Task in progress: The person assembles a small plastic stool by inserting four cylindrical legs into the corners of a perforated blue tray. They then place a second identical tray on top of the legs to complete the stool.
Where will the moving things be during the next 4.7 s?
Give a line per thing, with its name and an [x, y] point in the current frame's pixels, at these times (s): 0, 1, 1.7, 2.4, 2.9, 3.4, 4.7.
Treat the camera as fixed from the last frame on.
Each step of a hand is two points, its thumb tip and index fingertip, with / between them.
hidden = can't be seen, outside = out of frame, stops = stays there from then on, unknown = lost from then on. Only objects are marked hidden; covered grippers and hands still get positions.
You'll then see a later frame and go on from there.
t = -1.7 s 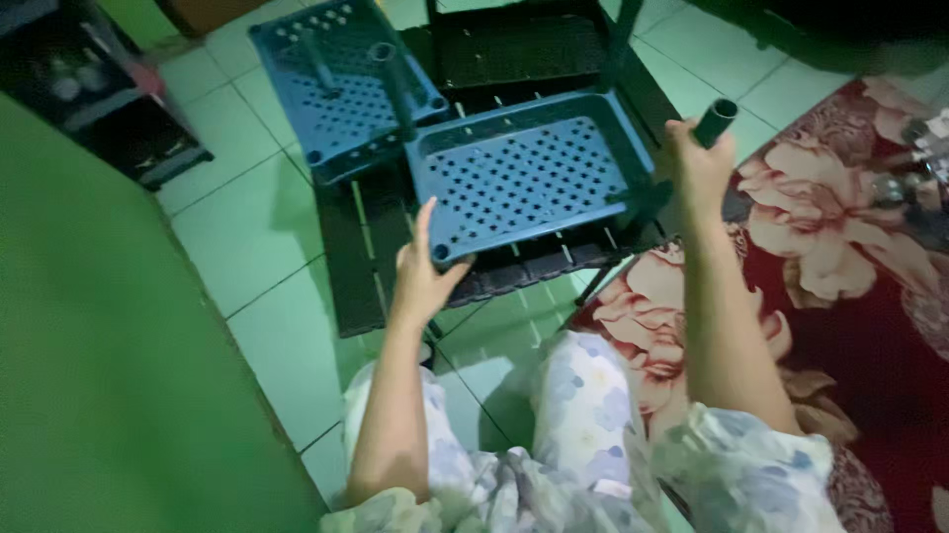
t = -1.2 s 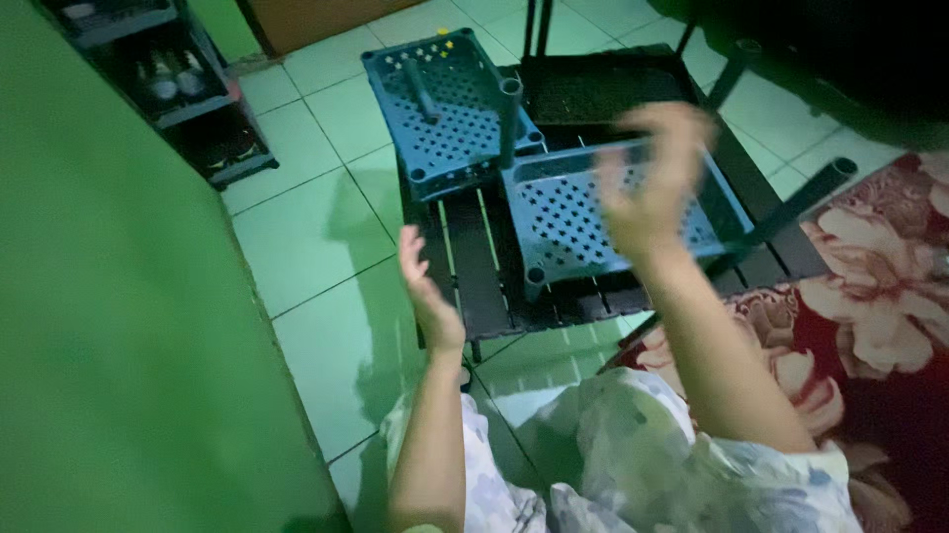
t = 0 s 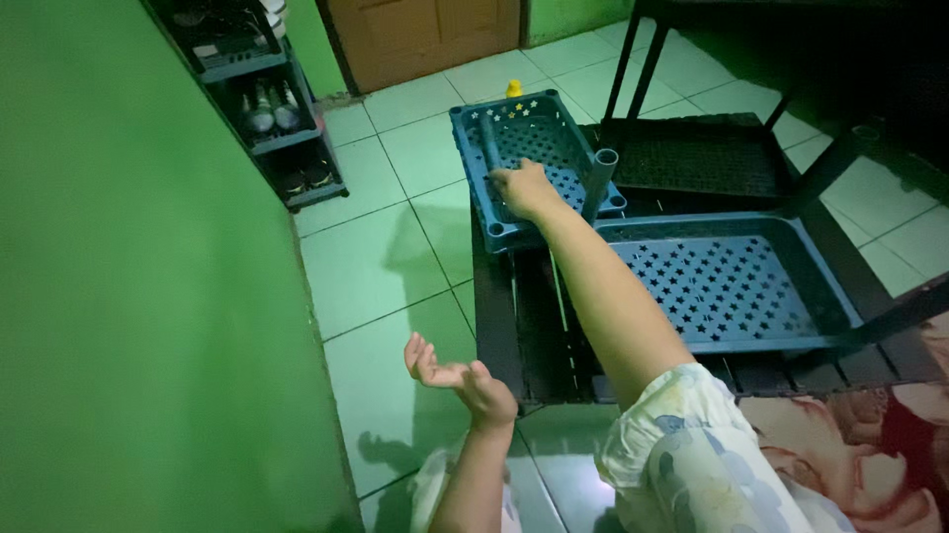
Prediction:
blue perforated tray: [719, 286] [719, 286] [719, 286] [704, 288] [695, 283] [710, 284] [708, 286]
blue cylindrical leg: [491, 148] [453, 143] [717, 319] [630, 310] [616, 314] [632, 311] [631, 307]
left hand: [469, 362]/[432, 345] [490, 344]/[452, 327] [623, 374]/[607, 318] [608, 369]/[587, 325] [606, 363]/[584, 320] [657, 317]/[620, 289] [653, 293]/[637, 309]
right hand: [499, 184]/[493, 177] [475, 203]/[486, 175] [679, 283]/[687, 310] [594, 296]/[609, 317] [582, 314]/[591, 316] [708, 337]/[721, 333] [713, 339]/[728, 340]

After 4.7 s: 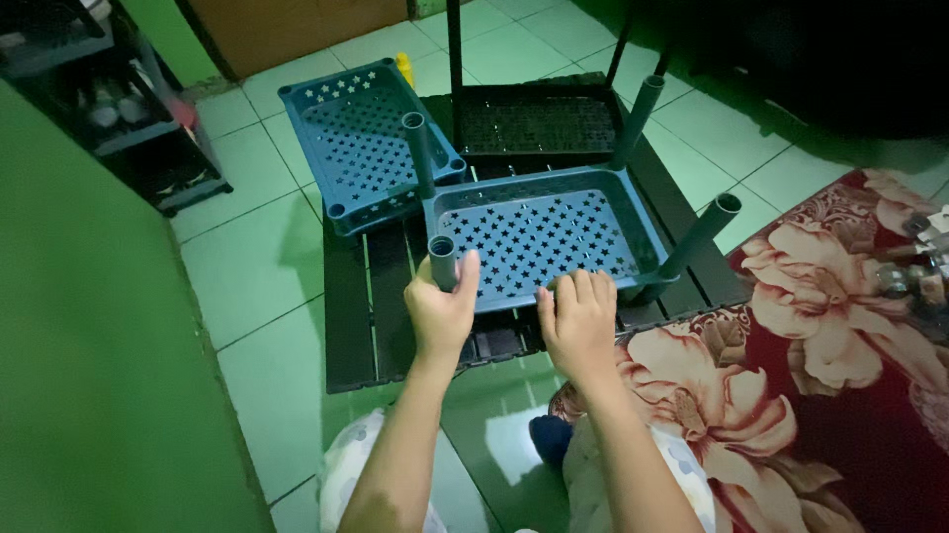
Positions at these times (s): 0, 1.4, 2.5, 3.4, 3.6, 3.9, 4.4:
left hand: [473, 255]/[463, 272] [479, 260]/[455, 274] [470, 301]/[434, 259] [474, 306]/[454, 274] stops
right hand: [539, 291]/[553, 290] [537, 289]/[550, 286] [719, 252]/[780, 245] [700, 199]/[704, 221] [695, 202]/[699, 224] [692, 200]/[705, 206] [703, 194]/[706, 219]

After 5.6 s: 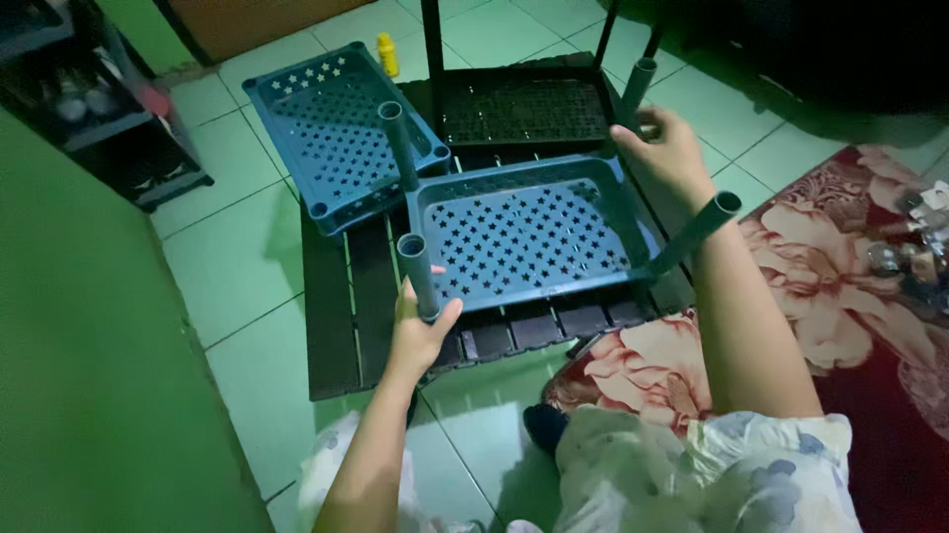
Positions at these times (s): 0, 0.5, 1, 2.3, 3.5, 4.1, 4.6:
right hand: [619, 131]/[633, 115] [625, 83]/[624, 96] [628, 78]/[628, 90] [403, 140]/[411, 128] [406, 137]/[416, 120] [403, 137]/[415, 129] [466, 175]/[491, 151]

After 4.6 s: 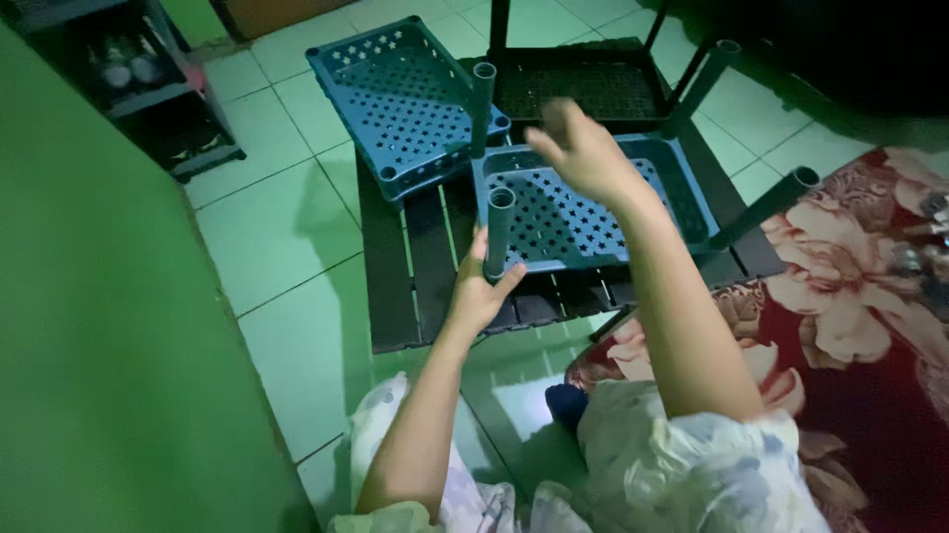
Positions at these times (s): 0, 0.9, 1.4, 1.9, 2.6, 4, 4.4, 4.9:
blue cylindrical leg: [497, 234] [497, 234] [497, 234] [504, 236] [497, 243] [481, 221] stops
left hand: [523, 267]/[489, 222] [526, 263]/[486, 212] [486, 280]/[432, 228] [519, 283]/[492, 226] [504, 297]/[489, 244] [505, 205]/[501, 226] [502, 214]/[498, 232] [506, 215]/[500, 237]
right hand: [531, 141]/[552, 121] [573, 226]/[596, 232] [569, 233]/[577, 223] [472, 192]/[488, 219] [477, 214]/[491, 233] [575, 259]/[600, 257] stops

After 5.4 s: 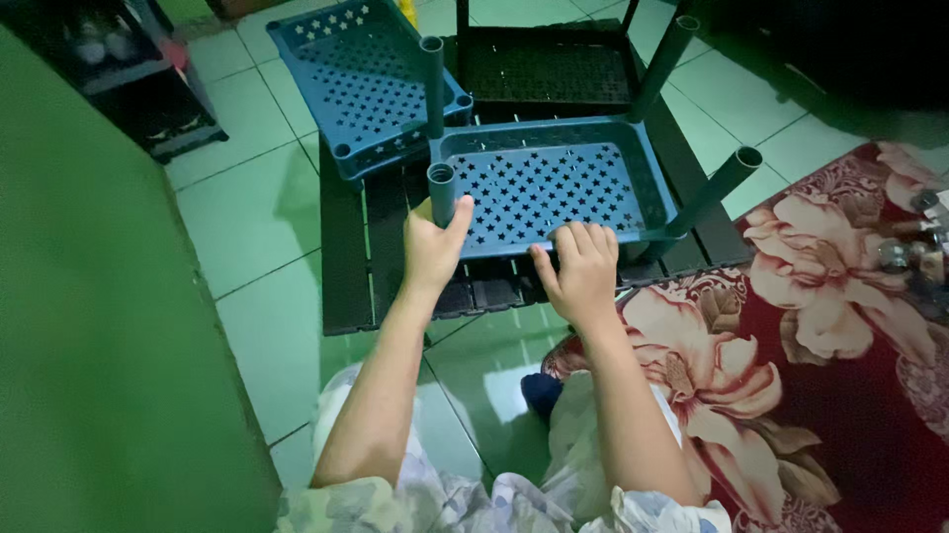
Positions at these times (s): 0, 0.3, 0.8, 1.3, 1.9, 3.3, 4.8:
blue cylindrical leg: [712, 192] [712, 192] [712, 192] [724, 194] [727, 196] [725, 200] [728, 208]
left hand: [468, 201]/[462, 222] [473, 253]/[459, 219] [483, 266]/[460, 237] stops
right hand: [533, 247]/[553, 244] [536, 251]/[554, 242] [716, 187]/[757, 178] [718, 159]/[722, 177] [714, 170]/[721, 182] [754, 154]/[755, 161] [709, 191]/[713, 205]

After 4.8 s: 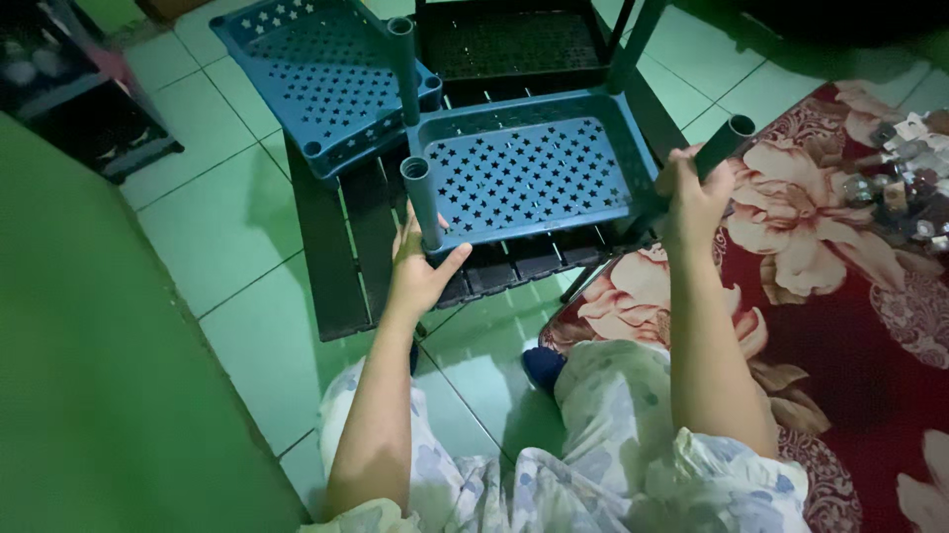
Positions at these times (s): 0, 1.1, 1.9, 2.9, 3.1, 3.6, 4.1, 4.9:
blue perforated tray: [531, 169] [534, 175] [578, 176] [574, 168] [555, 167] [555, 167] [519, 173] [525, 172]
blue cylindrical leg: [424, 204] [424, 204] [421, 130] [573, 15] [553, 35] stops
blue cylindrical leg: [698, 166] [710, 165] [746, 271] [461, 133] [385, 86] stops
left hand: [469, 248]/[441, 223] [468, 253]/[418, 206] [429, 235]/[390, 196] [427, 238]/[423, 216] [426, 238]/[429, 220] [421, 241]/[427, 224] [446, 259]/[425, 222] [460, 264]/[425, 210]
right hand: [679, 150]/[685, 164] [662, 206]/[676, 183] [694, 212]/[680, 223] [515, 210]/[512, 206] [478, 232]/[474, 223] [540, 290]/[563, 257] [460, 301]/[467, 272] [395, 194]/[412, 220]

